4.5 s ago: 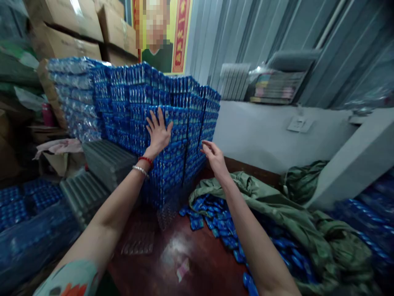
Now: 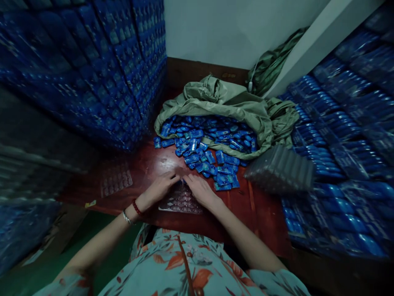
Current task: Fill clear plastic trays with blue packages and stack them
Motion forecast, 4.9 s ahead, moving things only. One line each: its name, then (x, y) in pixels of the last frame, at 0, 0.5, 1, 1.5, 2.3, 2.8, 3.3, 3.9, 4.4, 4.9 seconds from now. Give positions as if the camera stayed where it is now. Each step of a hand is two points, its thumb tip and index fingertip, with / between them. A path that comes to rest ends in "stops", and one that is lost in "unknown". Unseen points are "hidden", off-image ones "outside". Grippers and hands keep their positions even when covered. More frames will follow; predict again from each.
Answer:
small blue package: hidden hidden hidden (162, 172) (171, 172) (176, 172) stops
small blue package: hidden hidden (199, 149) (204, 177) (193, 176) (186, 174) stops
small blue package: hidden hidden hidden hidden hidden hidden (189, 159) (174, 186) (175, 181) (176, 177)
small blue package: hidden hidden hidden hidden hidden (210, 171) (204, 186) (184, 185) (185, 181) (185, 178)
left hand: (172, 183)/(178, 182) (176, 178)/(184, 172) (194, 162)/(196, 158) (162, 175)/(161, 170) (179, 185)/(184, 183) (190, 164)/(188, 165) (187, 161)/(190, 158) (167, 191)/(175, 184) (176, 187)/(183, 184) unknown
right hand: (192, 183)/(183, 178) (191, 180)/(184, 174) (199, 153)/(199, 146) (208, 183)/(206, 174) (187, 183)/(182, 181) (209, 173)/(210, 166) (207, 188)/(204, 182) (191, 187)/(183, 185) (189, 185)/(181, 178) (199, 164)/(204, 156)

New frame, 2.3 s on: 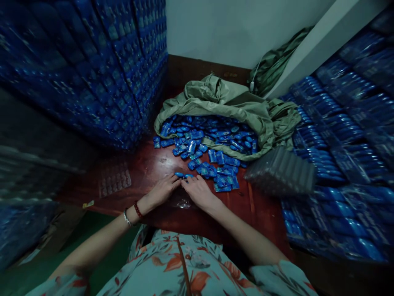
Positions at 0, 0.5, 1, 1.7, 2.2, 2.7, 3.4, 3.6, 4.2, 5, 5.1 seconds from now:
small blue package: (192, 176) (183, 172) stops
small blue package: hidden hidden (191, 161) (172, 186) (173, 181) (174, 176) stops
small blue package: hidden (210, 173) (206, 189) (183, 185) (183, 181) (184, 177) stops
small blue package: hidden hidden hidden hidden hidden hidden (154, 181) (169, 186) (171, 185) (174, 183) (174, 183)
small blue package: hidden hidden hidden hidden hidden (203, 164) (200, 188) (187, 183) (185, 183) (182, 182) (182, 182)
small blue package: hidden hidden hidden hidden hidden hidden hidden hidden hidden (187, 153) (176, 150)
small blue package: hidden hidden hidden hidden hidden hidden hidden hidden hidden (201, 161) (206, 167)
left hand: (178, 186)/(184, 184) (190, 165)/(187, 165) (186, 161)/(190, 158) (166, 192)/(175, 185) (175, 188)/(182, 185) unknown
right hand: (187, 184)/(182, 182) (209, 174)/(210, 167) (207, 189)/(204, 183) (190, 188)/(183, 186) (188, 186)/(180, 179) (199, 165)/(204, 157) (202, 192)/(202, 186) (194, 189)/(187, 182) (185, 187)/(180, 184) (203, 162)/(205, 157) (209, 170)/(209, 165)

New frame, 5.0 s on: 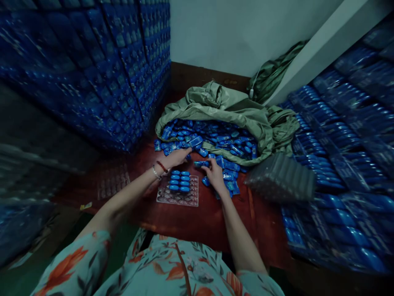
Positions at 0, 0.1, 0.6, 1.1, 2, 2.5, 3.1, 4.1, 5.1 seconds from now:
clear plastic tray: (179, 189) (179, 189) (179, 189) (179, 189) (179, 189) (179, 189) (179, 189) (179, 189) (177, 177)
small blue package: (188, 156) (177, 153) (164, 192) (166, 189) (171, 184) stops
small blue package: (202, 164) (206, 171) (181, 192) (181, 191) stops
small blue package: hidden hidden hidden hidden (158, 163) (170, 200) (168, 188) (164, 192) (169, 188)
small blue package: hidden hidden (209, 179) (209, 179) (209, 188) (199, 204) (182, 192) (178, 192) (178, 189)
left hand: (185, 161)/(189, 154) (176, 158)/(179, 152) (163, 195)/(162, 190) (172, 198)/(180, 193) (156, 167)/(158, 163) (161, 205)/(169, 197) (161, 193)/(168, 187) (155, 197)/(164, 190) (168, 193)/(172, 182)
right hand: (203, 166)/(205, 161) (210, 174)/(209, 169) (190, 198)/(182, 195) (187, 196)/(178, 189) (208, 188)/(206, 179) (201, 200)/(201, 197) (192, 197)/(183, 191) (186, 196)/(178, 191) (183, 196)/(180, 185)

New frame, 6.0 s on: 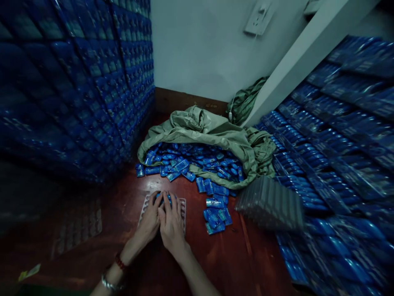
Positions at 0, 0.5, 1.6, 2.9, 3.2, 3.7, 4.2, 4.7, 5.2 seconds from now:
clear plastic tray: (163, 214) (168, 225) (158, 232) stops
small blue package: hidden hidden hidden (142, 178) (131, 200) (147, 206) (147, 208) (146, 212) (143, 211)
small blue package: hidden hidden hidden (154, 181) (185, 192) (193, 209) (179, 208) (177, 213) (177, 213)
left hand: (164, 207)/(166, 192) (165, 204)/(165, 190) (171, 163)/(173, 160) (145, 180)/(142, 173) (131, 200)/(133, 196) (140, 211)/(149, 206) (136, 213)/(145, 212) (141, 209)/(149, 203) (140, 195)/(144, 189)
right hand: (162, 210)/(164, 192) (184, 202)/(183, 189) (177, 165)/(176, 155) (154, 185)/(152, 174) (186, 193)/(184, 186) (197, 210)/(199, 203) (190, 212)/(177, 206) (180, 210)/(175, 209) (170, 196)/(161, 190)

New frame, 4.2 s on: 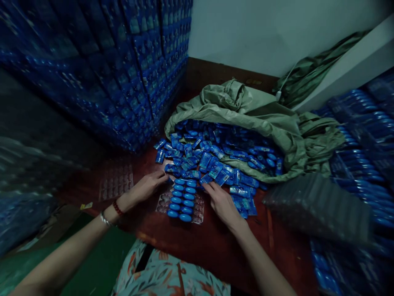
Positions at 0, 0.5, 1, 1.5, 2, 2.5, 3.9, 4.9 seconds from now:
small blue package: hidden hidden (168, 164) (160, 192) (165, 189) stops
small blue package: hidden hidden (185, 169) (208, 199) (199, 197) stops
small blue package: hidden hidden hidden hidden hidden (166, 156) (162, 192) (163, 191)
small blue package: hidden hidden hidden hidden hidden (203, 167) (204, 203) (198, 202)
left hand: (162, 182)/(169, 183) (167, 179)/(174, 176) (165, 167)/(169, 163) (154, 196)/(158, 190) (163, 193)/(172, 191) (168, 166)/(173, 163) (157, 198)/(168, 194) (192, 169)/(194, 159)
right hand: (213, 192)/(200, 184) (203, 188)/(198, 187) (194, 174)/(186, 167) (210, 205)/(209, 197) (204, 200)/(196, 196) (209, 178)/(200, 170) (211, 209)/(206, 200) (207, 174)/(203, 169)

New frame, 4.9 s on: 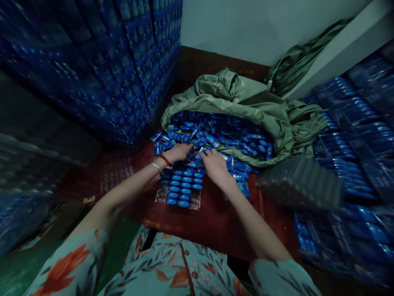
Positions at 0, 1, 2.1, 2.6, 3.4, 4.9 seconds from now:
small blue package: (191, 153) (153, 181) (163, 183) stops
small blue package: (203, 153) (207, 192) (194, 192) (196, 190) stops
small blue package: hidden (173, 158) (173, 158) (174, 158) (151, 190) (167, 191)
small blue package: hidden hidden hidden (200, 157) (202, 201) (201, 198)
left hand: (189, 158)/(191, 150) (153, 186)/(153, 181) (160, 190)/(169, 189) (165, 164)/(166, 162) (146, 192)/(146, 187) (160, 196)/(172, 192)
right hand: (205, 162)/(200, 158) (212, 201)/(214, 192) (199, 198)/(191, 195) (197, 167)/(194, 163) (208, 205)/(207, 199) (213, 204)/(201, 197)

